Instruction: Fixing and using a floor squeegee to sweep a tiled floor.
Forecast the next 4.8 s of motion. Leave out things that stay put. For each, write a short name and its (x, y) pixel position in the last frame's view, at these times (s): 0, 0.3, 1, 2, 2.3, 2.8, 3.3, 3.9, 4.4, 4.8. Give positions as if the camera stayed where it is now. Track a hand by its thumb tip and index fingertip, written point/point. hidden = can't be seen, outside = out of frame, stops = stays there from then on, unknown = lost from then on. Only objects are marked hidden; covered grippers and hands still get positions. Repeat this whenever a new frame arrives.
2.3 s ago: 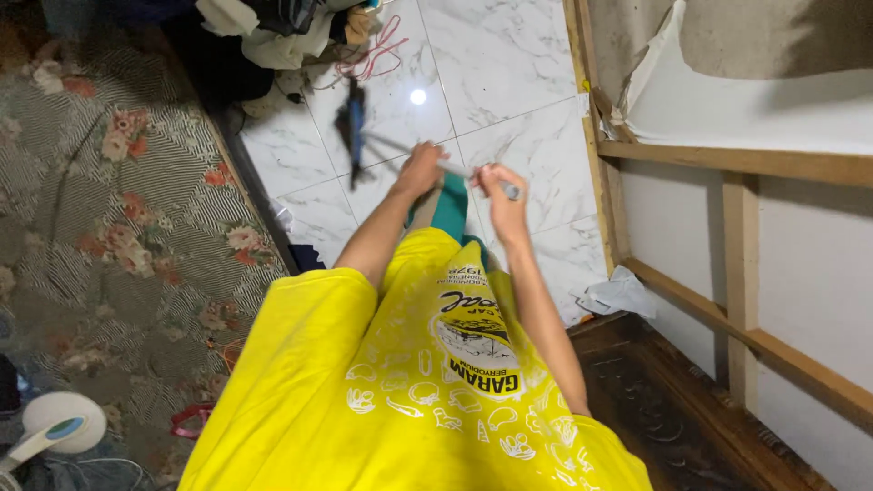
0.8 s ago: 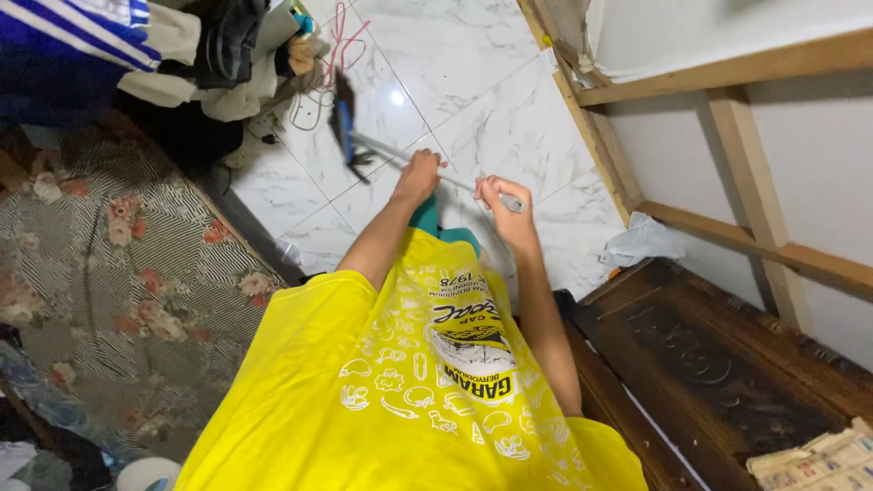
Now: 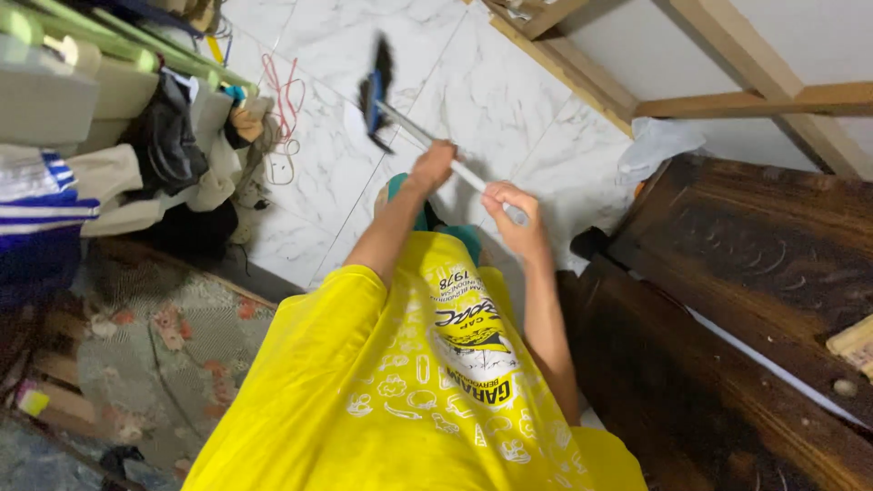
blue-headed broom with gray handle: (413, 131) (466, 128) (497, 166) (536, 183) (498, 172) (527, 186) (563, 209) (513, 179) (533, 178) (550, 210)
left hand: (461, 162)/(455, 160) (510, 168)/(510, 161) (516, 208)/(512, 203) (534, 220)/(530, 217) (502, 199)/(498, 192) (524, 220)/(523, 214) (553, 241)/(550, 235) (512, 209)/(508, 201) (521, 212)/(524, 207) (534, 244)/(539, 236)
right hand: (486, 200)/(496, 210) (574, 190)/(578, 212) (573, 248)/(567, 259) (617, 282)/(607, 295) (566, 260)/(554, 266) (613, 270)/(595, 276) (615, 290)/(604, 294) (577, 266)/(567, 268) (597, 275)/(583, 272) (606, 296)/(594, 294)

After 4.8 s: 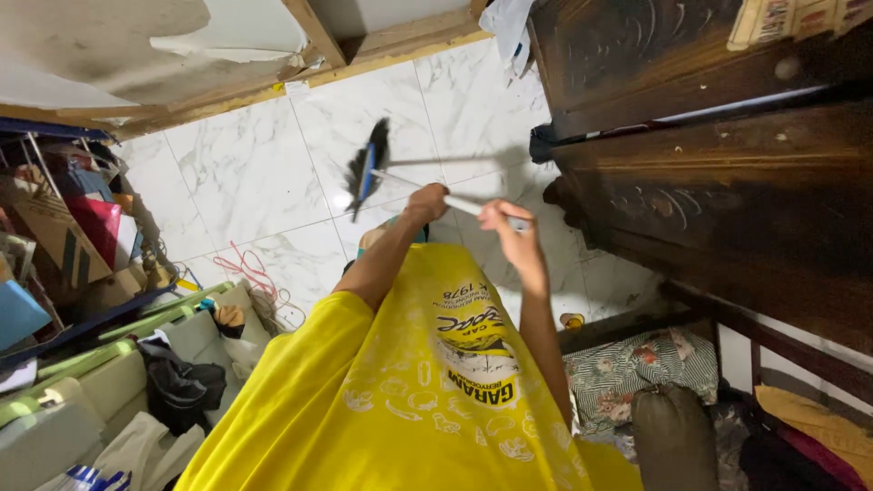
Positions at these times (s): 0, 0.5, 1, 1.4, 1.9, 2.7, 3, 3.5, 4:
blue-headed broom with gray handle: (409, 184) (375, 169) (407, 176) (347, 198) (345, 195) (284, 217) (274, 229) (226, 249) (258, 222)
left hand: (448, 208)/(447, 198) (416, 196)/(418, 188) (467, 195)/(458, 190) (385, 213)/(385, 198) (403, 198)/(400, 191) (352, 216)/(350, 212) (337, 235)/(333, 223) (302, 247)/(297, 236) (333, 225)/(331, 214)
right hand: (491, 208)/(482, 216) (463, 207)/(456, 215) (515, 191)/(514, 211) (402, 212)/(402, 219) (434, 179)/(436, 194) (370, 209)/(368, 216) (336, 237)/(335, 244) (305, 249)/(305, 256) (338, 227)/(344, 242)

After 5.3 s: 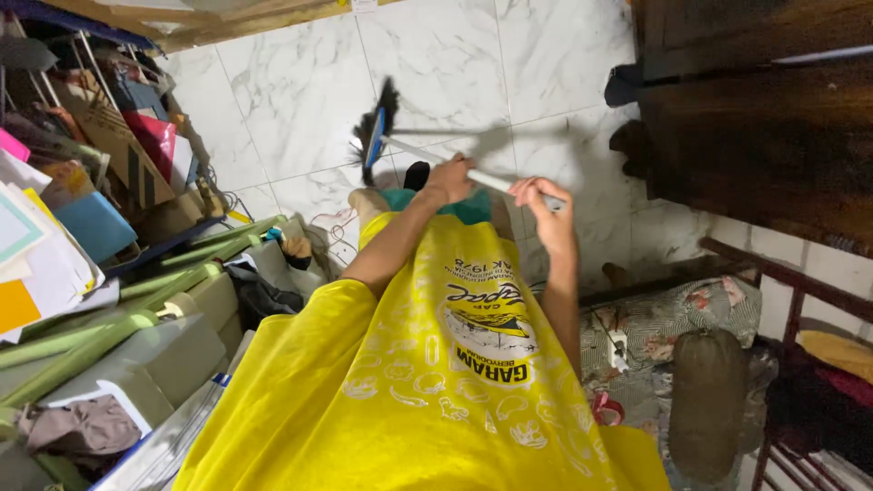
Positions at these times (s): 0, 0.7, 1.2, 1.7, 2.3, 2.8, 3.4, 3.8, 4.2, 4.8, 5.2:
blue-headed broom with gray handle: (424, 155) (462, 132) (463, 129) (555, 140) (552, 152) (493, 110) (538, 114) (517, 124) (512, 99) (508, 125) (448, 99)
left hand: (470, 184)/(471, 170) (490, 162)/(491, 146) (498, 160)/(495, 146) (583, 173)/(584, 160) (570, 178)/(567, 162) (513, 147)/(518, 132) (567, 148)/(564, 134) (534, 151)/(535, 137) (538, 133)/(535, 120) (536, 152)/(535, 138) (471, 136)/(475, 122)
right hand: (527, 185)/(522, 201) (543, 176)/(541, 185) (574, 175)/(566, 184) (667, 195)/(660, 206) (651, 190)/(640, 195) (600, 172)/(593, 181) (669, 154)/(656, 169) (606, 159)/(597, 165) (624, 145)/(613, 154) (621, 148)/(610, 160) (543, 145)/(538, 152)

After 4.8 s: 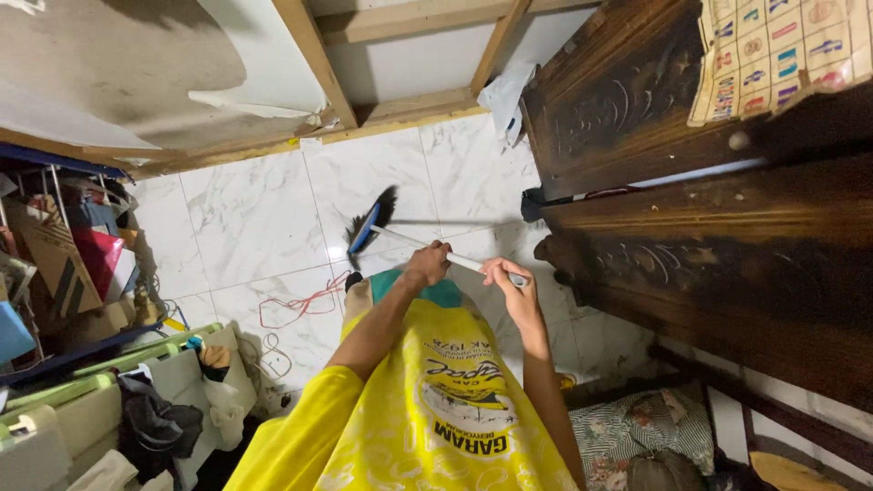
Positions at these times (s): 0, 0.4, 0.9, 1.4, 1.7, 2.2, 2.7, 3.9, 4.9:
blue-headed broom with gray handle: (411, 241) (359, 218) (387, 223) (445, 242) (414, 217) (473, 242) (401, 228) (407, 214) (429, 209)
left hand: (446, 263)/(446, 251) (390, 247)/(394, 236) (415, 256)/(419, 245) (478, 274)/(479, 262) (442, 253)/(446, 242) (503, 274)/(504, 262) (427, 255)/(432, 245) (454, 234)/(450, 226) (466, 225)/(463, 217)
right hand: (492, 266)/(485, 276) (427, 261)/(424, 267) (459, 274)/(453, 275) (530, 290)/(523, 297) (493, 278)/(484, 279) (559, 293)/(549, 300) (459, 277)/(462, 282) (496, 232)/(493, 246) (532, 212)/(531, 229)

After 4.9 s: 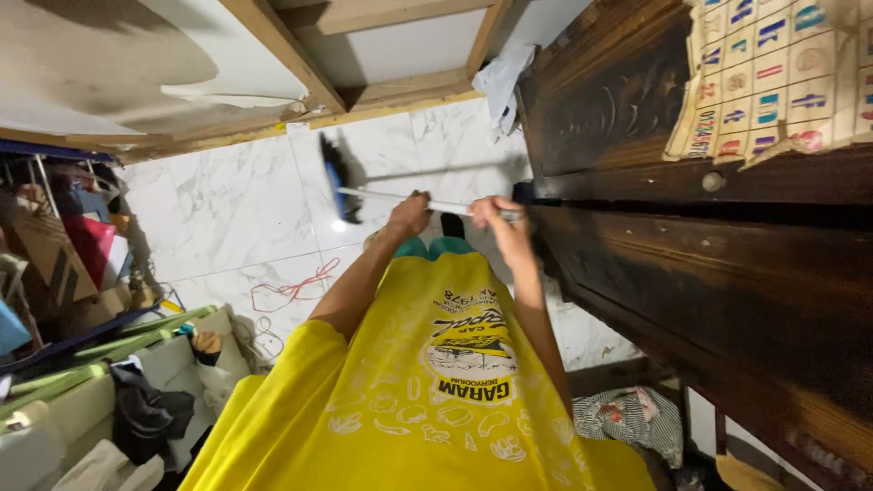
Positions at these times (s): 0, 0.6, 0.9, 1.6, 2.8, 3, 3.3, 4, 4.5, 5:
blue-headed broom with gray handle: (386, 196) (487, 182) (417, 195) (392, 196) (356, 194) (388, 187) (352, 188) (397, 186) (443, 190) (410, 178)
left hand: (430, 210)/(428, 202) (522, 203)/(520, 195) (448, 202)/(450, 192) (451, 207)/(445, 199) (407, 209)/(405, 195) (435, 209)/(432, 197) (409, 208)/(407, 195) (447, 206)/(448, 195) (481, 213)/(484, 203) (454, 209)/(456, 196)
right hand: (484, 201)/(484, 218) (588, 189)/(587, 209) (505, 192)/(499, 202) (499, 191)/(491, 203) (423, 198)/(417, 205) (448, 202)/(442, 206) (431, 204)/(422, 205) (485, 194)/(479, 197) (517, 210)/(513, 218) (498, 215)/(491, 220)

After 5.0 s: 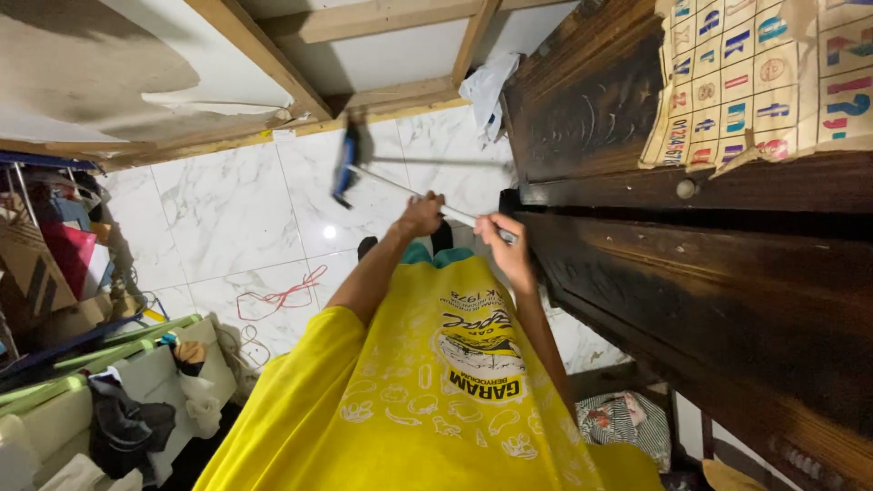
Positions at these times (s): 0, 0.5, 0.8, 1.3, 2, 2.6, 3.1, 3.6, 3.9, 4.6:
blue-headed broom with gray handle: (394, 185) (415, 182) (397, 191) (475, 182) (437, 189) (398, 204) (384, 219) (377, 230) (377, 229) (362, 239)
left hand: (441, 216)/(442, 203) (453, 215)/(453, 202) (442, 221)/(439, 209) (397, 198)/(389, 175) (294, 259)/(292, 248) (263, 258)/(268, 246) (298, 275)/(281, 250) (330, 268)/(335, 268) (319, 266)/(319, 277) (309, 282)/(309, 291)
right hand: (480, 222)/(474, 227) (495, 222)/(488, 224) (481, 221)/(473, 224) (557, 153)/(549, 175) (431, 183)/(441, 186) (386, 195)/(388, 190) (363, 230)/(360, 223) (370, 242)/(369, 233) (372, 242)/(370, 227) (368, 251)/(362, 238)

